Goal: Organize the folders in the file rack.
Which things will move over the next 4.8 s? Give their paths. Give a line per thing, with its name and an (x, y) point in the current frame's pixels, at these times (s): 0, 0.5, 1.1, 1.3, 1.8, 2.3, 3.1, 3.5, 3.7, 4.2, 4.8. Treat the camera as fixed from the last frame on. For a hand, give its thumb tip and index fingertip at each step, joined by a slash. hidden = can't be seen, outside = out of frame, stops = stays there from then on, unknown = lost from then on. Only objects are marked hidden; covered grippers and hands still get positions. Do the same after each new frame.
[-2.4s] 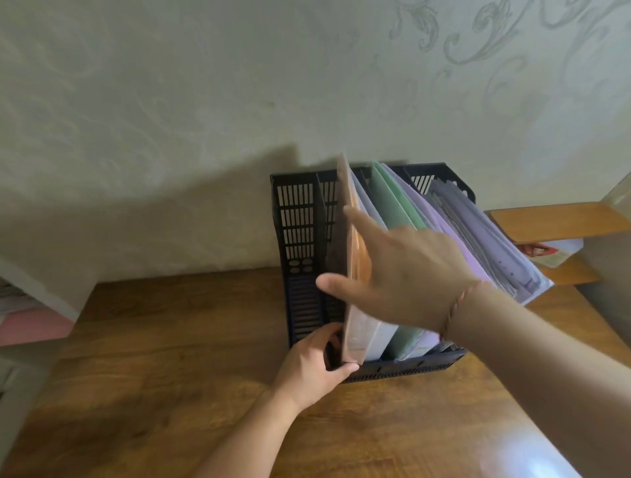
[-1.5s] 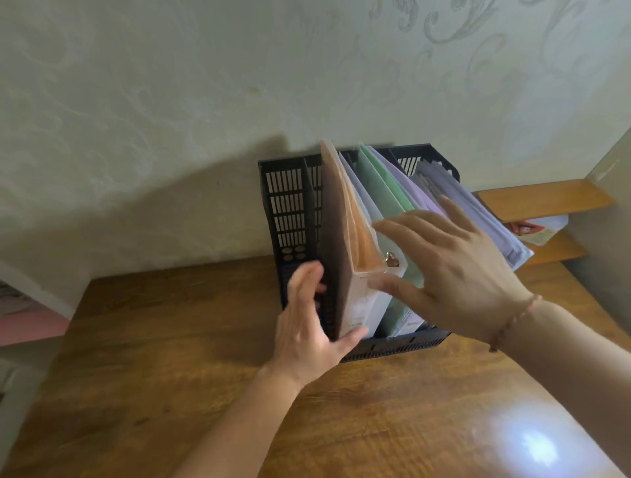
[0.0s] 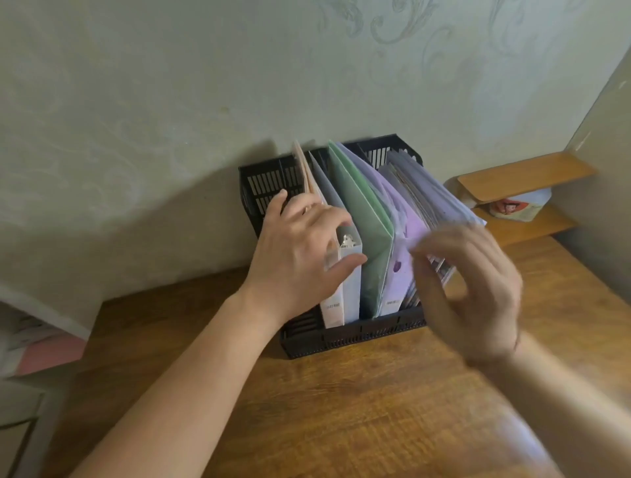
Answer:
grey ring binder: (345, 237) (354, 248) (346, 246) (348, 248) (347, 236) (347, 236) (347, 236) (344, 236) (341, 233) (338, 235) (343, 244)
left hand: (364, 255)/(346, 227) (366, 254)/(365, 223) (369, 256)/(364, 221) (369, 273)/(378, 216) (355, 253)/(351, 189) (334, 322)/(324, 302) (332, 327)/(327, 308) (333, 320)/(321, 313) (333, 323)/(318, 315) (343, 283)/(300, 234) (356, 255)/(351, 235)
right hand: (414, 254)/(406, 253) (348, 320)/(354, 306) (343, 325)/(354, 311) (342, 325)/(354, 311) (349, 324)/(358, 293) (341, 321)/(356, 304) (348, 292)/(359, 254) (351, 248)/(344, 238) (359, 252)/(354, 256) (358, 254)/(329, 231) (424, 308)/(422, 297)

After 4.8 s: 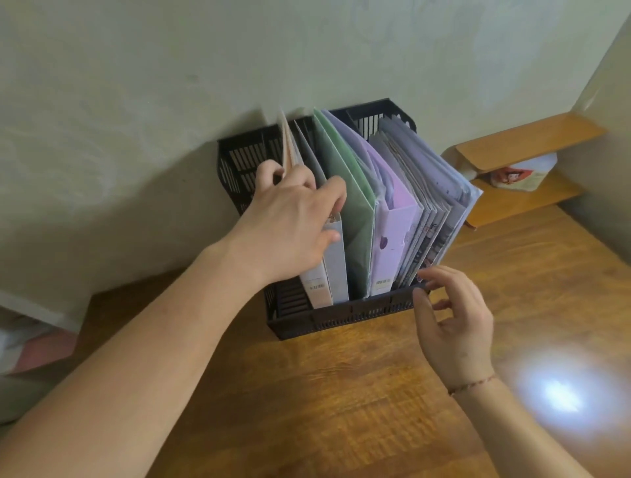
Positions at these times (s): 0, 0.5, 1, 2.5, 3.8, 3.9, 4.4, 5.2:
pink folder: (300, 212) (305, 213) (305, 211) (296, 215) (297, 217) (297, 217) (296, 217) (310, 195)
grey ring binder: (328, 222) (330, 219) (327, 218) (327, 218) (323, 218) (324, 218) (323, 218) (355, 246)
green plastic folder: (355, 197) (355, 197) (354, 203) (329, 145) stops
purple file folder: (392, 202) (392, 202) (388, 201) (374, 225) stops
left hand: (343, 233)/(335, 210) (352, 230)/(356, 168) (376, 220)/(368, 190) (319, 259)/(307, 199) (313, 255)/(286, 191) (312, 256)/(286, 191) (320, 256)/(289, 187) (412, 184)/(410, 163)
right hand: (420, 287)/(418, 275) (411, 277)/(413, 255) (388, 272)/(404, 234) (384, 306)/(381, 276) (322, 231)/(292, 194) (321, 231)/(294, 192) (318, 240)/(289, 180) (404, 257)/(406, 262)

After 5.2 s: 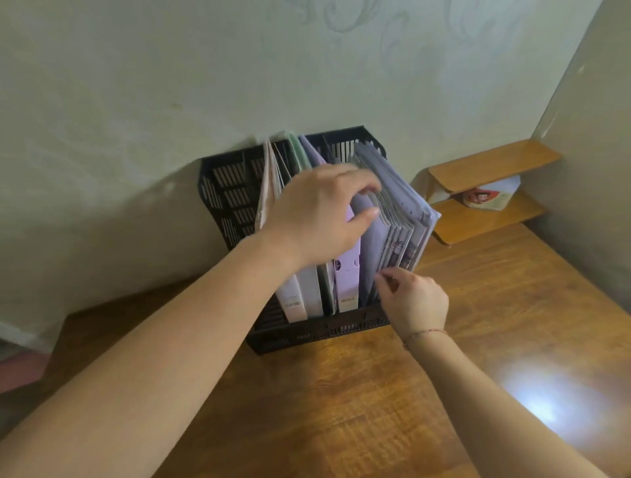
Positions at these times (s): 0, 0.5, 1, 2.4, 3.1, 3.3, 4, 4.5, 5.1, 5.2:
pink folder: (276, 232) (276, 232) (276, 232) (276, 232) (276, 232) (276, 232) (276, 232) (276, 232) (266, 240) (266, 241)
grey ring binder: (304, 266) (304, 266) (304, 266) (304, 266) (304, 266) (304, 266) (304, 266) (304, 266) (293, 237) (293, 237)
green plastic folder: (298, 160) (298, 160) (298, 160) (298, 160) (298, 160) (298, 160) (298, 160) (298, 160) (315, 218) (315, 219)
stack of newspapers: (386, 229) (391, 228) (384, 238) (367, 250) (363, 258) (369, 253) (362, 253) (363, 246) stops
grey-blue document pouches: (408, 202) (408, 202) (408, 202) (398, 216) (392, 233) (398, 231) (382, 239) (367, 214) (369, 219) (369, 219)
left hand: (376, 207)/(374, 188) (382, 223)/(402, 198) (385, 243)/(380, 225) (395, 240)/(376, 220) (380, 245)/(366, 224) (394, 234)/(370, 220) (404, 214)/(365, 211) (333, 159)/(321, 160) (247, 327)/(237, 315) (247, 327)/(237, 315)
right hand: (377, 274)/(379, 278) (368, 276)/(388, 269) (364, 295)/(375, 310) (372, 276)/(382, 287) (364, 311)/(370, 302) (408, 285)/(423, 266) (378, 293)/(365, 260) (373, 248)/(364, 239) (348, 257)/(351, 267) (353, 258)/(355, 263)

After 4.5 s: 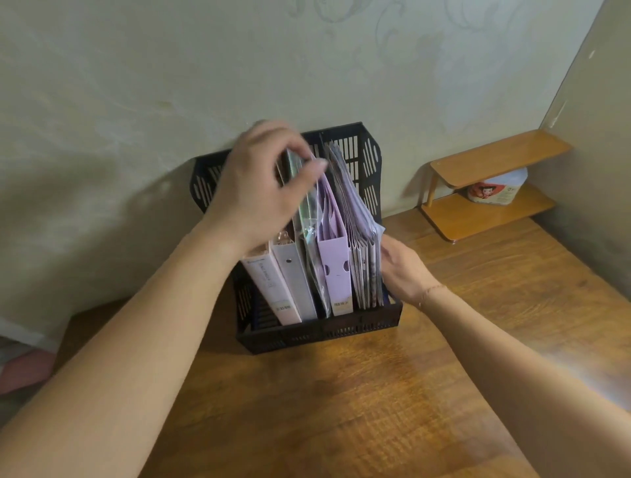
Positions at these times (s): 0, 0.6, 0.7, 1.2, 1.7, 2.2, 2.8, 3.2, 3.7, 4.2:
black plastic file rack: (301, 244) (301, 241) (300, 241) (306, 249) (298, 257) (299, 254) (301, 254) (298, 251) (269, 266) (88, 342)
pink folder: (259, 246) (261, 241) (261, 241) (264, 249) (264, 253) (262, 254) (258, 256) (262, 262) (242, 266) (47, 353)
grey ring binder: (286, 241) (288, 238) (288, 238) (292, 247) (291, 248) (289, 250) (287, 252) (290, 258) (272, 257) (97, 326)
green plastic folder: (308, 222) (311, 216) (311, 217) (315, 224) (312, 225) (309, 225) (308, 228) (311, 229) (289, 234) (112, 288)
purple file folder: (332, 235) (340, 229) (340, 228) (343, 239) (343, 236) (341, 236) (337, 239) (346, 244) (331, 240) (182, 276)
stack of newspapers: (361, 244) (367, 247) (368, 245) (373, 255) (373, 247) (374, 243) (369, 245) (380, 248) (378, 240) (254, 253)
grey-blue document pouches: (363, 212) (363, 217) (363, 217) (372, 229) (379, 221) (391, 218) (384, 220) (392, 219) (363, 217) (181, 252)
left hand: (320, 156)/(309, 158) (245, 328)/(236, 315) (245, 328)/(236, 315) (252, 344)/(232, 328) (260, 356)/(231, 343) (248, 342)/(245, 345) (250, 341)/(234, 329) (244, 344)/(235, 320) (223, 357)/(218, 338) outside/(52, 469)
right hand: (370, 247)/(362, 237) (347, 256)/(348, 267) (351, 257)/(352, 262) (385, 314)/(387, 281) (394, 320)/(386, 289) (399, 309)/(392, 296) (397, 310)/(382, 293) (397, 319)/(384, 292) (385, 320)/(369, 301) (271, 357)/(263, 346)

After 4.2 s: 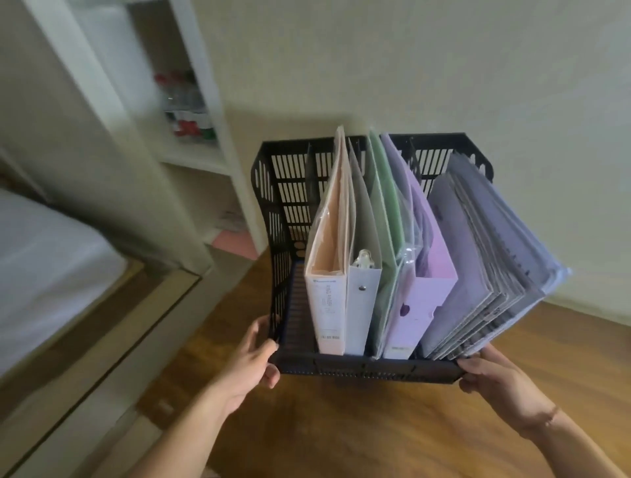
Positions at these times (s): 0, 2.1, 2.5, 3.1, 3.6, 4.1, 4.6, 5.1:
black plastic file rack: (370, 264) (263, 258) (281, 250) (302, 248) (307, 232) (317, 221) (314, 221) (311, 222)
pink folder: (329, 252) (233, 261) (254, 245) (277, 244) (272, 221) (283, 209) (276, 208) (274, 208)
grey ring binder: (363, 254) (259, 263) (276, 253) (296, 251) (295, 228) (307, 213) (299, 211) (296, 211)
green plastic folder: (393, 237) (274, 243) (293, 234) (312, 232) (315, 216) (326, 205) (320, 205) (318, 205)
purple file folder: (428, 256) (298, 260) (312, 256) (328, 256) (335, 239) (345, 223) (338, 222) (333, 222)
stack of newspapers: (473, 271) (321, 266) (334, 264) (346, 266) (357, 254) (365, 239) (358, 240) (355, 241)
grey-blue document pouches: (511, 248) (338, 253) (356, 257) (363, 255) (382, 242) (386, 228) (383, 228) (380, 229)
left hand: (277, 339)/(282, 321) (206, 334)/(195, 316) (218, 308)/(212, 301) (227, 305)/(219, 302) (235, 289)/(228, 289) (244, 281)/(241, 283) (241, 282)/(237, 283) (238, 282)/(236, 282)
right hand: (462, 369)/(452, 354) (307, 344)/(319, 324) (291, 342)/(323, 312) unknown

